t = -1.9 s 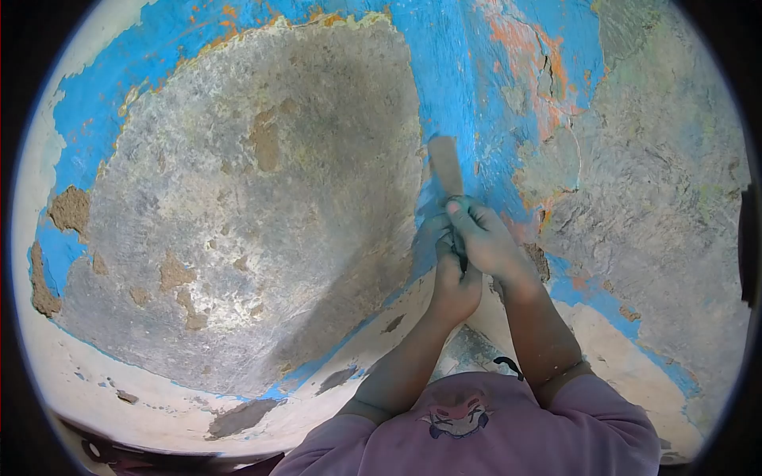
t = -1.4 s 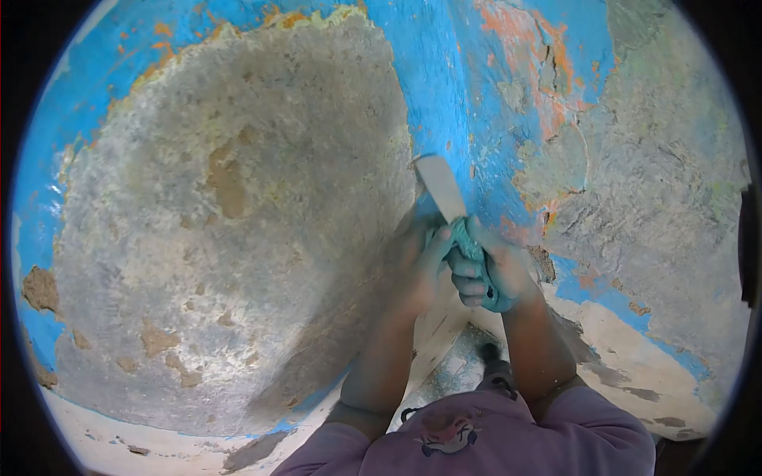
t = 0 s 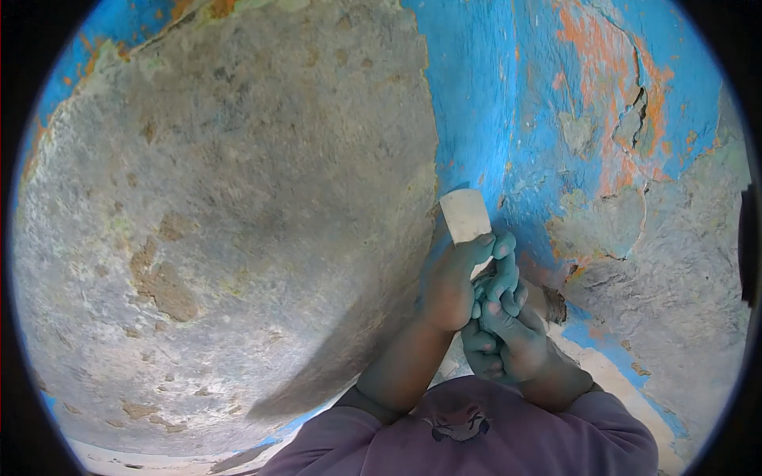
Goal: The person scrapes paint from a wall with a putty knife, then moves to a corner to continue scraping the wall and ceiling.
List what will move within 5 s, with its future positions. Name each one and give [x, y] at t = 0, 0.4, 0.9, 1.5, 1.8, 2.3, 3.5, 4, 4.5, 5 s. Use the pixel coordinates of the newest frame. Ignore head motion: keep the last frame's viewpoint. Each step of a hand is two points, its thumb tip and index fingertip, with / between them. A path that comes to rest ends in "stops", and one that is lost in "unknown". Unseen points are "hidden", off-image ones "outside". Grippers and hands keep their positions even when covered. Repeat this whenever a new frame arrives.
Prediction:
putty knife with teal handle: [476, 256] [476, 246] [478, 230] [473, 253] [475, 259] [480, 250] [472, 247] [471, 252] [477, 233] [474, 251]
left hand: [487, 234]/[499, 256] [487, 226]/[496, 250] [487, 218]/[496, 246] [482, 236]/[491, 262] [485, 240]/[493, 265] [490, 232]/[496, 255] [480, 227]/[489, 250] [481, 230]/[485, 258] [484, 217]/[490, 245] [488, 232]/[488, 260]
right hand: [488, 298]/[477, 305] [495, 287]/[476, 301] [494, 282]/[475, 293] [490, 296]/[476, 309] [492, 299]/[481, 308] [497, 285]/[488, 295] [487, 285]/[478, 294] [482, 290]/[474, 299] [492, 280]/[480, 292] [493, 288]/[477, 306]

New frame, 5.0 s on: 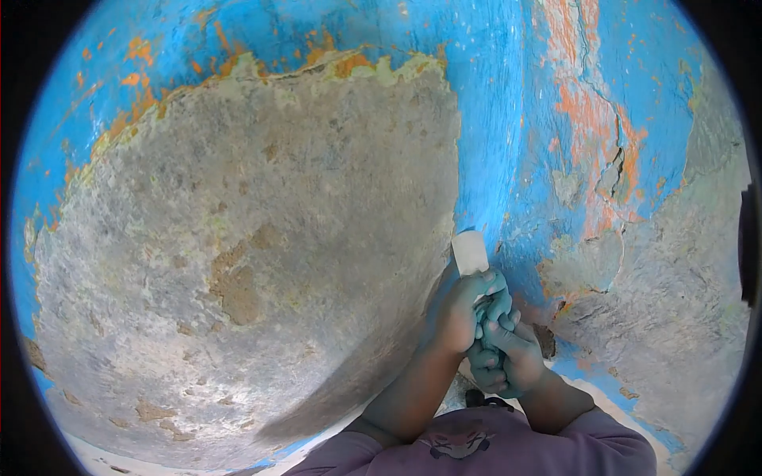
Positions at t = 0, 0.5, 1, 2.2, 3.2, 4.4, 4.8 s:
putty knife with teal handle: [479, 286] [484, 283] [483, 282] [484, 288] [487, 291] [470, 315] [448, 354]
left hand: [491, 269]/[490, 292] [491, 266]/[495, 289] [494, 263]/[494, 286] [495, 270]/[493, 292] [495, 275]/[495, 293] [476, 328]/[479, 328] [451, 373]/[462, 353]
right hand: [494, 316]/[480, 332] [500, 314]/[487, 332] [498, 307]/[484, 325] [502, 313]/[487, 333] [502, 318]/[494, 336] [491, 340]/[467, 369] [480, 380]/[487, 366]

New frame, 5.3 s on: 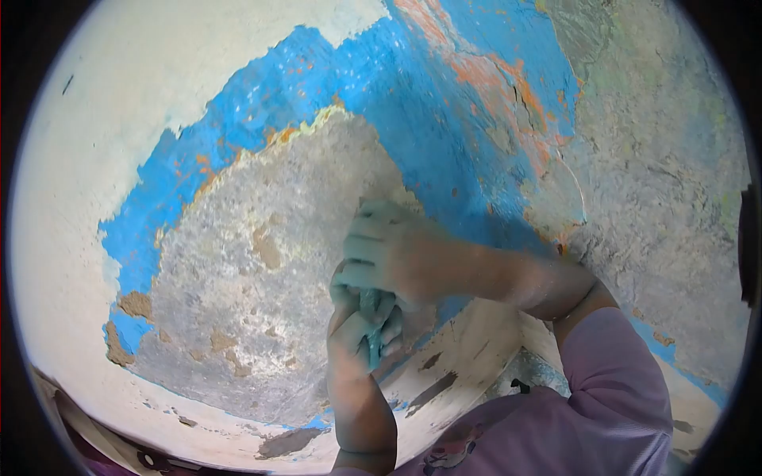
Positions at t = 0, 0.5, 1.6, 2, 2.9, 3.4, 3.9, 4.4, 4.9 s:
putty knife with teal handle: [371, 276] [383, 250] [412, 231] [422, 235] [427, 238] [470, 217] [438, 214] [389, 232] [387, 227]
left hand: [374, 318]/[371, 274] [394, 285]/[384, 270] [463, 280]/[456, 300] [473, 270]/[466, 299] [450, 280]/[466, 288] [456, 278]/[456, 261] [423, 229]/[457, 215] [378, 222]/[405, 221] [389, 223]/[411, 208]
right hand: [377, 291]/[361, 279] [373, 262]/[367, 251] [384, 266]/[401, 243] [393, 274]/[406, 249] [438, 255]/[419, 247] [470, 236]/[454, 225] [443, 260]/[448, 212] [398, 273]/[411, 234] [390, 268]/[408, 238]

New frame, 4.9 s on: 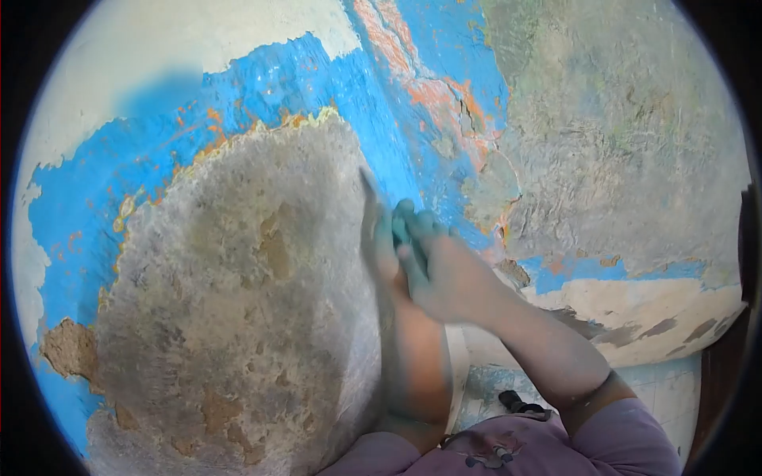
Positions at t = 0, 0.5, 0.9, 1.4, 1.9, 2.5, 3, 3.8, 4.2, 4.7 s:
putty knife with teal handle: [392, 217] [391, 213] [403, 198] [397, 192] [403, 187] [404, 198] [403, 196] [402, 197] [427, 205] [395, 220]
left hand: [393, 212]/[408, 197] [383, 199]/[404, 185] [388, 200]/[403, 187] [385, 203]/[409, 200] [390, 190]/[412, 188] [383, 198]/[412, 195] [393, 189]/[416, 192] [393, 192]/[421, 181] [407, 205]/[436, 184] [402, 231]/[408, 224]
right hand: [411, 248]/[414, 223] [416, 238]/[412, 214] [422, 233]/[418, 227] [415, 229]/[412, 211] [427, 224]/[424, 215] [417, 229]/[413, 215] [428, 227]/[425, 222] [437, 221]/[427, 214] [459, 241]/[444, 204] [455, 214]/[436, 196]

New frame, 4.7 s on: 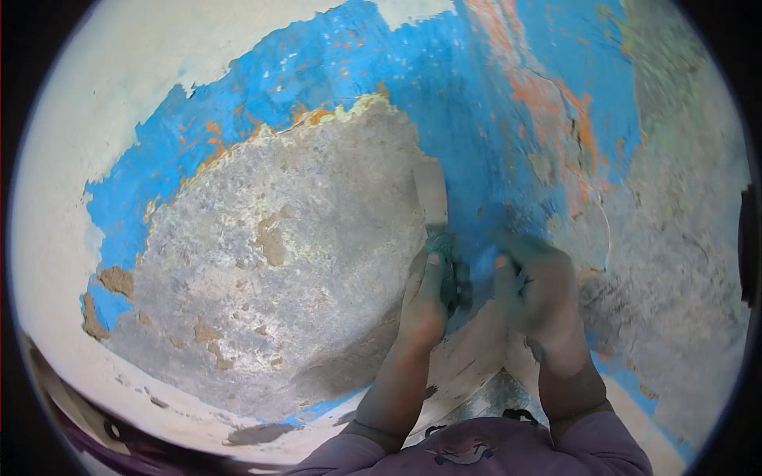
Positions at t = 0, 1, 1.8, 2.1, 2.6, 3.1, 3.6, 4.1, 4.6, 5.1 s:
putty knife with teal handle: [437, 234] [437, 250] [448, 211] [451, 195] [458, 233] [459, 217] [459, 233] [461, 285] [479, 236] [460, 210]
left hand: [433, 253]/[454, 242] [447, 274]/[470, 278] [462, 244]/[476, 253] [464, 228]/[478, 244] [482, 251]/[488, 260] [478, 251]/[491, 253] [476, 250]/[492, 260] [470, 322]/[481, 318] [471, 296]/[485, 260] unknown
right hand: [493, 268]/[488, 233] [429, 180]/[408, 205] [437, 154]/[420, 180] [439, 142]/[420, 167] [443, 163]/[426, 191] [441, 160]/[426, 184] [447, 160]/[431, 179] [471, 273]/[450, 278] [476, 271]/[472, 245] [446, 226]/[443, 170]

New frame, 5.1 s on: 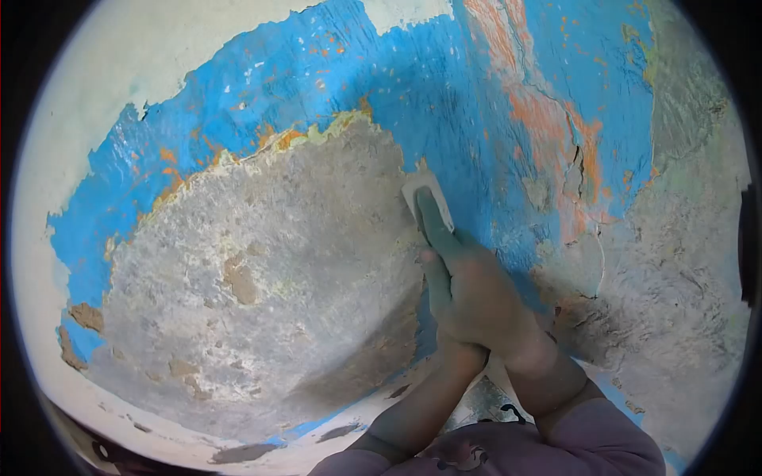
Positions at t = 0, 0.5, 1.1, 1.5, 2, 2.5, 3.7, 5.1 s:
putty knife with teal handle: [448, 244] [461, 233] [458, 235] [458, 242] [464, 238] [466, 225] [448, 228] [465, 233]
right hand: [432, 260]/[431, 198] [440, 236]/[434, 178] [437, 240]/[429, 177] [444, 251]/[430, 195] [447, 250]/[433, 210] [441, 241]/[430, 191] [423, 239]/[409, 172] [442, 244]/[433, 189]

